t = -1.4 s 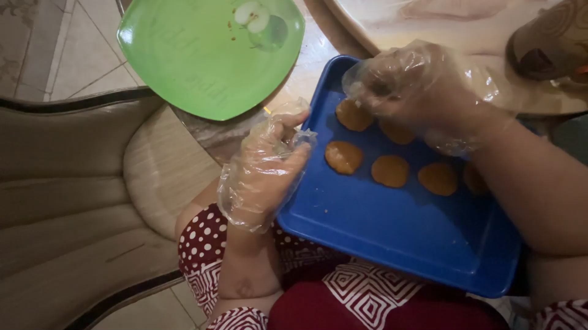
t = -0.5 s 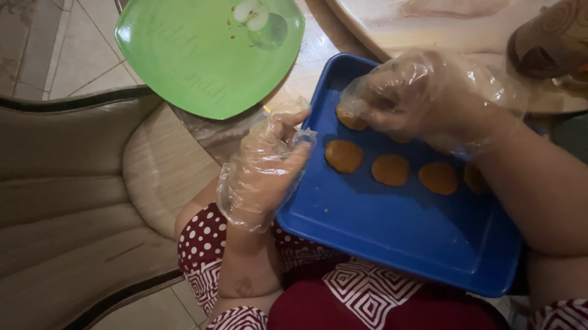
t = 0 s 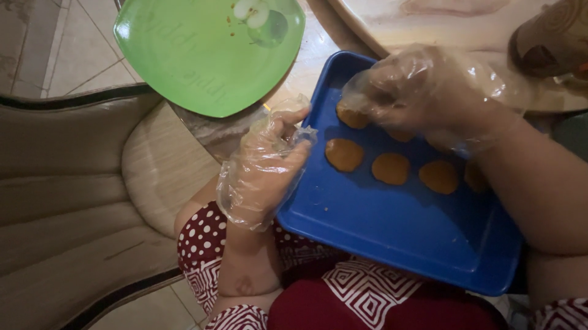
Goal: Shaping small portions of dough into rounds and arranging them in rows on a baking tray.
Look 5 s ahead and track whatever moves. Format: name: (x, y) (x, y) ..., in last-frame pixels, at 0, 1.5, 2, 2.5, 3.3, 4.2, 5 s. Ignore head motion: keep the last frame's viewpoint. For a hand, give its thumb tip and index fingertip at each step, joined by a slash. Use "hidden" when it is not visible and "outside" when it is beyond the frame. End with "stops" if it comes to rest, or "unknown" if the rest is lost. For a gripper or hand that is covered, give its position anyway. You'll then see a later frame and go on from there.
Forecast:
right hand: (365, 104)/(388, 110) (371, 87)/(369, 82) (375, 86)/(383, 93) (374, 104)/(378, 104) (377, 95)/(392, 97) (507, 27)/(498, 32) (416, 122)/(415, 91)

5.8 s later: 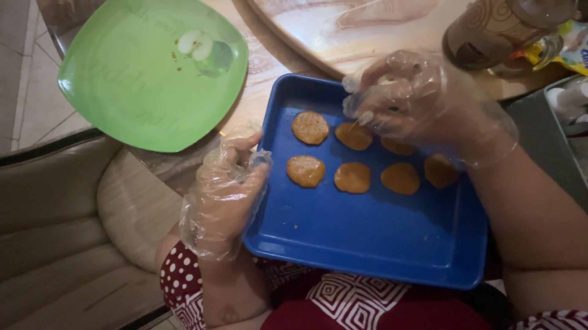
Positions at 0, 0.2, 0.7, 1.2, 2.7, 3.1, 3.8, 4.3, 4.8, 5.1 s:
wooden toothpick: (354, 126) (354, 125) (353, 122) (357, 134) (365, 124) (364, 134) (365, 130) (367, 125) (448, 95) (425, 109)
right hand: (360, 114)/(367, 108) (362, 116)/(366, 115) (359, 110)/(365, 107) (361, 125)/(358, 117) (363, 108)/(374, 99) (363, 127)/(361, 118) (366, 120)/(366, 110) (366, 110)/(377, 98) (485, 72)/(531, 45) (463, 93)/(475, 74)

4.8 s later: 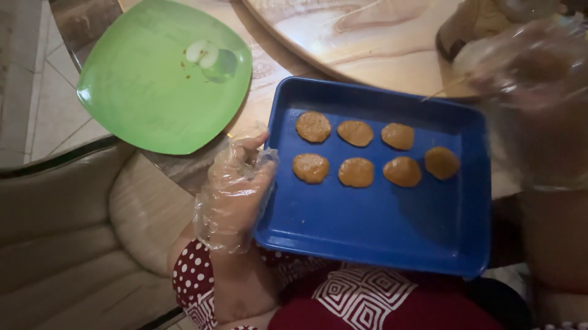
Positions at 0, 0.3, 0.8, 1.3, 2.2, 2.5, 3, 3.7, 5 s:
wooden toothpick: (441, 91) (420, 106) (410, 121) (401, 133) (400, 128) (399, 127) (399, 124) hidden (404, 124)
right hand: (475, 67)/(515, 40) (456, 89)/(466, 70) (425, 99)/(424, 110) (416, 133)/(415, 97) (399, 111)/(415, 112) (398, 109)/(412, 109) (409, 105)/(420, 109) (402, 134)/(407, 120) (407, 116)/(416, 105)

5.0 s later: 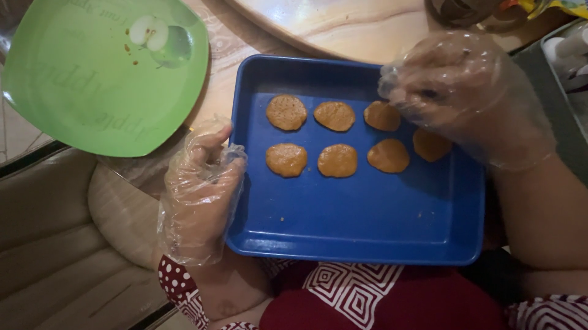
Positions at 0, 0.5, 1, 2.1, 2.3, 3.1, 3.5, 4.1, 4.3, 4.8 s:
wooden toothpick: (387, 105) (388, 102) (390, 120) (395, 109) (396, 105) (389, 105) (461, 94) (419, 104) (414, 107) (408, 117)
right hand: (390, 95)/(400, 82) (391, 92)/(397, 84) (400, 112)/(396, 101) (407, 104)/(409, 66) (412, 92)/(409, 68) (403, 99)/(408, 75) (474, 60)/(480, 64) (444, 88)/(444, 76) (439, 83)/(426, 66) (417, 105)/(420, 98)

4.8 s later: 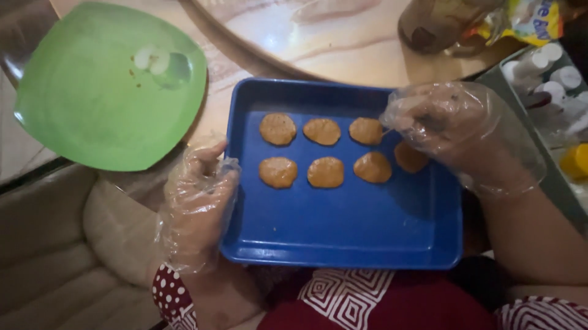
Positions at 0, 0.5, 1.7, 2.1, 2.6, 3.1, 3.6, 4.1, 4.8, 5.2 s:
wooden toothpick: (387, 132) (379, 133) (382, 119) (387, 131) (383, 131) (384, 124) (385, 119) (396, 108) (389, 108) (387, 109)
right hand: (394, 121)/(396, 115) (387, 122)/(393, 114) (395, 107)/(395, 96) (393, 119)/(400, 111) (399, 123)/(400, 113) (394, 113)/(393, 105) (402, 101)/(396, 90) (414, 90)/(419, 94) (407, 92)/(415, 96) (399, 95)/(410, 95)

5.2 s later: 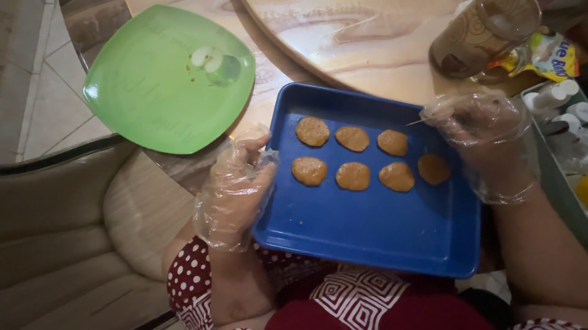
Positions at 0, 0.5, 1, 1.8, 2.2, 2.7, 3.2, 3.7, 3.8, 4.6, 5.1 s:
wooden toothpick: (416, 122) (425, 144) hidden hidden hidden hidden hidden hidden hidden hidden hidden
right hand: (428, 110)/(439, 111) (514, 131)/(492, 130) (294, 154)/(311, 159) (301, 159)/(312, 150) (305, 157)/(321, 155) (331, 153)/(311, 148) (317, 157)/(323, 154) (312, 164)/(320, 149) (311, 164)/(316, 149) (306, 147)/(328, 152) (311, 149)/(330, 153)

